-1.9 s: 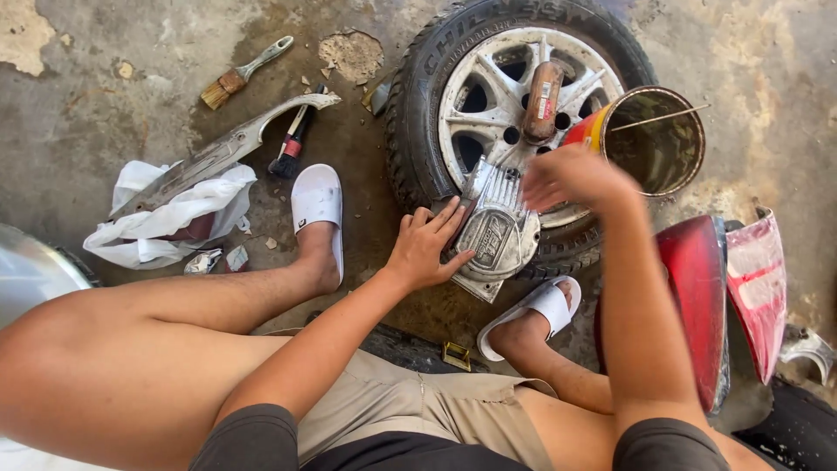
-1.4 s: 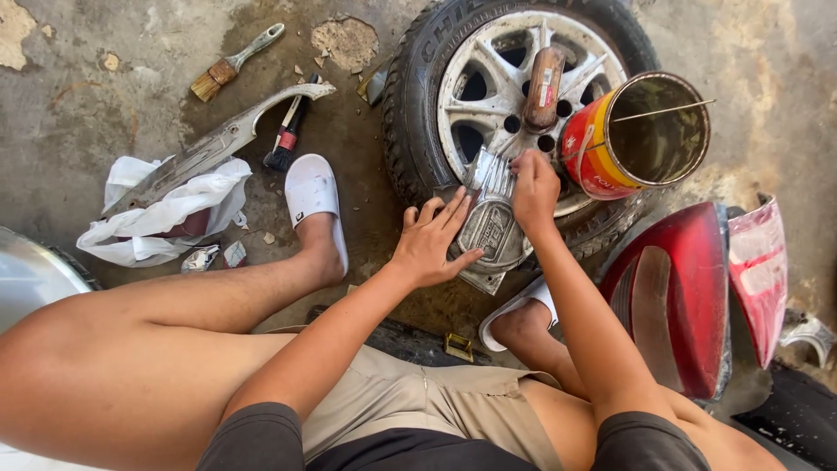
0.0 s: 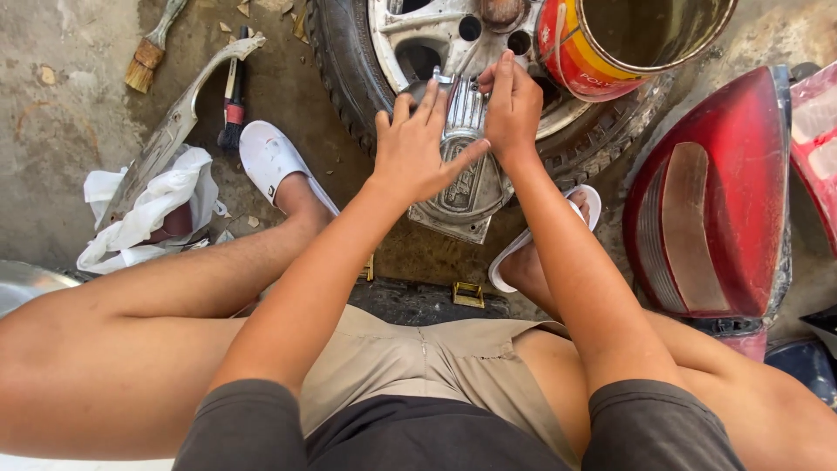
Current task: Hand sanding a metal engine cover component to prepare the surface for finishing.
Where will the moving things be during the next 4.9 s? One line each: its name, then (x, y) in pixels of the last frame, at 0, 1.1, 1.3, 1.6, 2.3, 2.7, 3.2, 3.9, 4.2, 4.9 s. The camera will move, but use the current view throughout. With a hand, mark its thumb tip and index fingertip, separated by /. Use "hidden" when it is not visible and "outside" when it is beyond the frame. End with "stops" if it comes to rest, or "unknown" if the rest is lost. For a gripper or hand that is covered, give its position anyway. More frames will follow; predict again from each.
folded dark red-brown sandpaper: (422, 94) (427, 92) (428, 91) (429, 87) (432, 78) (434, 72) (429, 80) (419, 82) (419, 75) (427, 101)
left hand: (484, 144)/(438, 90) (488, 126)/(446, 82) (487, 136)/(446, 94) (485, 151)/(445, 103) (494, 125)/(451, 75) (487, 111)/(439, 65) (499, 126)/(445, 80) (483, 116)/(433, 79) (480, 108)/(429, 74) (489, 133)/(422, 93)
right hand: (507, 58)/(480, 86) (510, 56)/(478, 82) (509, 62)/(478, 89) (515, 60)/(480, 89) (513, 58)/(480, 86) (509, 54)/(479, 83) (517, 47)/(481, 80) (487, 63)/(469, 93) (482, 58)/(471, 89) (484, 54)/(472, 88)

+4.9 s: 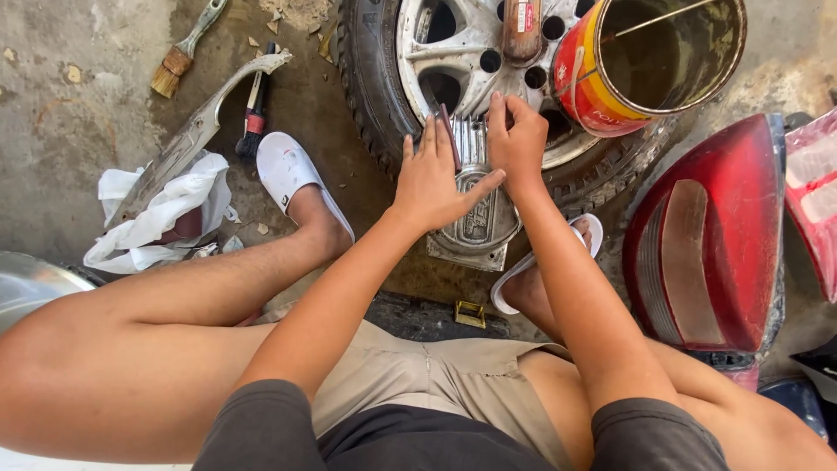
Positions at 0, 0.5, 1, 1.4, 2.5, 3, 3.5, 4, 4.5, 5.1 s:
folded dark red-brown sandpaper: (446, 133) (447, 114) (443, 121) (442, 130) (445, 134) (430, 121) (430, 114) (429, 111) (434, 129) (427, 130)
left hand: (504, 170)/(442, 123) (504, 153)/(447, 104) (502, 166)/(447, 119) (507, 186)/(450, 133) (445, 156)/(441, 133) (419, 134)/(423, 124) (428, 117)/(429, 71) (435, 118)/(433, 112) (438, 131)/(441, 129) (436, 131)/(436, 127)

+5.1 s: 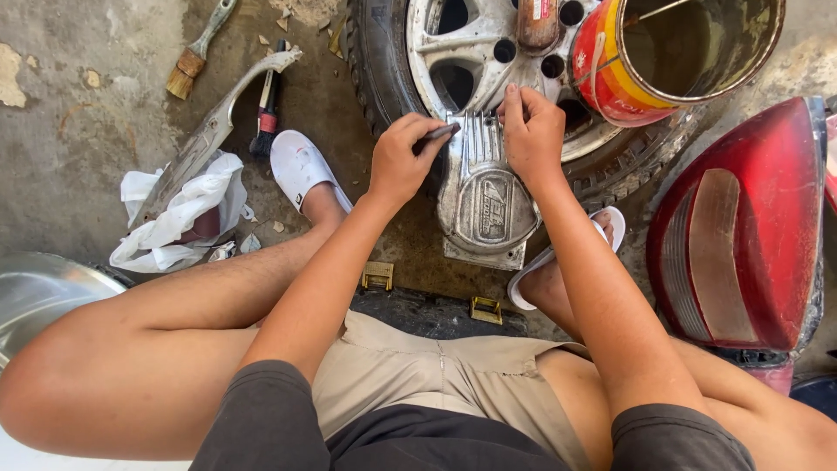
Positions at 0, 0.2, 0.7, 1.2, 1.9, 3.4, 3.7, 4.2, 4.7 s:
silver finned metal engine cover: (485, 192) (486, 190) (485, 190) (482, 189) (486, 187) (483, 186) (474, 181) (467, 188) (430, 193)
folded dark red-brown sandpaper: (438, 133) (464, 134) (442, 132) (445, 135) (466, 125) (481, 103) (460, 94) (475, 88) (458, 119)
left hand: (447, 134)/(447, 130) (465, 140)/(469, 128) (446, 137)/(448, 127) (452, 141)/(453, 128) (468, 130)/(470, 116) (483, 104)/(482, 87) (462, 147)/(415, 124) (476, 176)/(417, 136) (434, 196)/(425, 125)
right hand: (517, 86)/(499, 114) (511, 86)/(503, 113) (510, 85)/(502, 114) (507, 85)/(500, 111) (508, 83)/(499, 111) (478, 103)/(481, 91) (477, 89)/(480, 91) (492, 92)/(497, 92) (476, 146)/(468, 128)

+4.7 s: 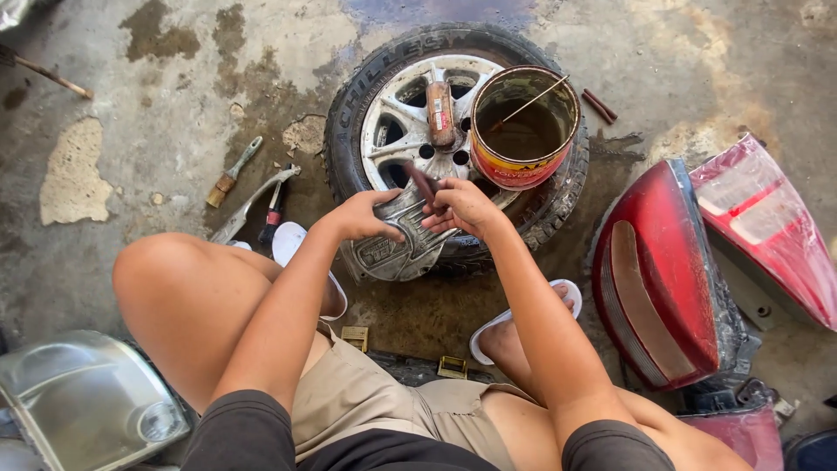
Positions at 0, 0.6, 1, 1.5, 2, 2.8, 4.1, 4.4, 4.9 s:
silver finned metal engine cover: (403, 235) (391, 253) (388, 237) (389, 237) (394, 243) (399, 243) (389, 240) stops
folded dark red-brown sandpaper: (422, 184) (430, 200) (437, 208) (437, 200) (452, 198) (453, 197) (448, 194) (446, 205) (458, 196)
left hand: (407, 240)/(401, 193) (421, 252)/(418, 222) (424, 225)/(413, 193) (430, 228)/(410, 203) (434, 231)/(413, 213) (436, 234)/(417, 215) (411, 205)/(409, 211) stops
right hand: (437, 202)/(432, 191) (432, 204)/(439, 210) (437, 212)/(448, 204) (436, 206)/(444, 204) (446, 200)/(464, 202) (448, 200)/(460, 196) (441, 197)/(453, 196) (435, 207)/(451, 201) (452, 204)/(465, 204)

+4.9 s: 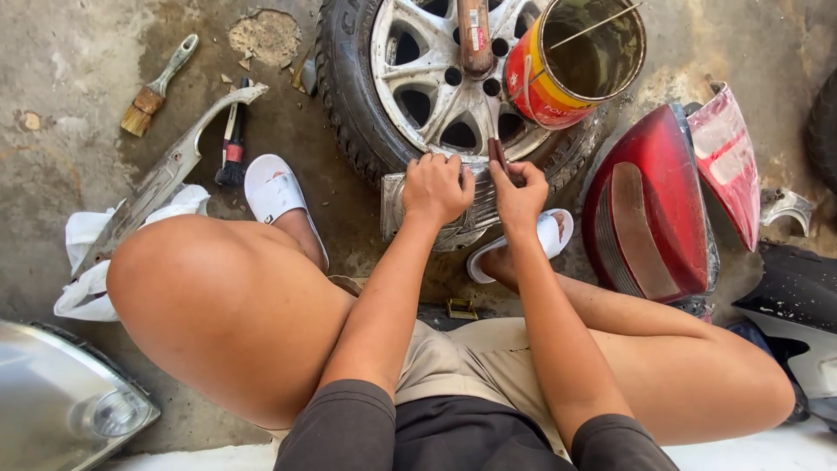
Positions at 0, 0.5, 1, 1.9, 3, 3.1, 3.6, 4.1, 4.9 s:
folded dark red-brown sandpaper: (498, 158) (496, 160) (496, 156) (495, 153) (499, 141) (499, 143) (498, 139) (502, 137) (510, 140)
right hand: (492, 167)/(505, 167) (492, 173)/(503, 169) (493, 161)/(499, 161) (497, 164)/(501, 164) (498, 152)/(504, 151) (498, 149)/(505, 149) (496, 145)/(504, 145) (501, 146)/(507, 148) (507, 148)/(511, 159)

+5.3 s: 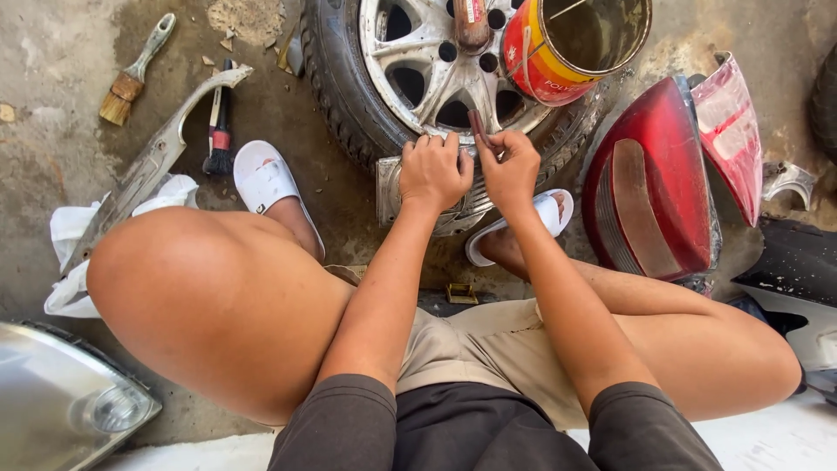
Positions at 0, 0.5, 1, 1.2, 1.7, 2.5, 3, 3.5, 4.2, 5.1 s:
folded dark red-brown sandpaper: (480, 131) (473, 137) (481, 132) (494, 128) (491, 135) (466, 128) (464, 139) (464, 137) (487, 129) (468, 136)
right hand: (478, 138)/(487, 142) (473, 145)/(481, 146) (478, 139)/(484, 144) (491, 136)/(497, 145) (488, 141)/(497, 150) (469, 141)/(477, 144) (462, 151)/(470, 157) (463, 146)/(468, 150) (482, 135)/(490, 147) (467, 151)/(477, 155)

